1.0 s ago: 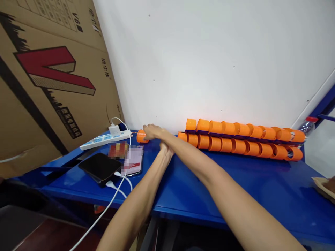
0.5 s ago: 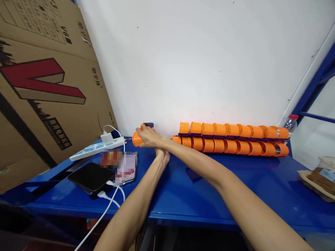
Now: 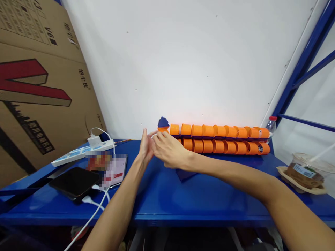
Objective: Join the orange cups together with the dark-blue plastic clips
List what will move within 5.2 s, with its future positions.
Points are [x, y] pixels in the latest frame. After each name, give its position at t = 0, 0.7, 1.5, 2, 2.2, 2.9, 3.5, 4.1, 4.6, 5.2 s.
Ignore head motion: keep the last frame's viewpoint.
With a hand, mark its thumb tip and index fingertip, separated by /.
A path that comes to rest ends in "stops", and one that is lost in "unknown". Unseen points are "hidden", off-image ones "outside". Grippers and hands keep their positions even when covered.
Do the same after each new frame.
orange cup with dark-blue clip attached: [163, 130] [164, 150] [177, 164] [179, 165] [180, 165] [182, 165] stops
dark-blue plastic clip: [184, 174] [184, 174] [191, 150] stops
left hand: [150, 125]/[160, 131] [155, 125]/[162, 133] [183, 140]/[183, 142] [187, 143]/[185, 144] [189, 145]/[185, 145] [191, 148]/[187, 143] [186, 141]/[186, 141] [189, 146]/[185, 145] [189, 142]/[186, 141] [185, 138]/[185, 141]
right hand: [161, 155]/[157, 148] [188, 173]/[181, 162] [192, 153]/[189, 148] [192, 156]/[189, 154] [191, 156]/[189, 154] [191, 155]/[189, 149] [191, 153]/[188, 147] [190, 156]/[188, 152] [191, 153]/[188, 149] [191, 153]/[189, 149]

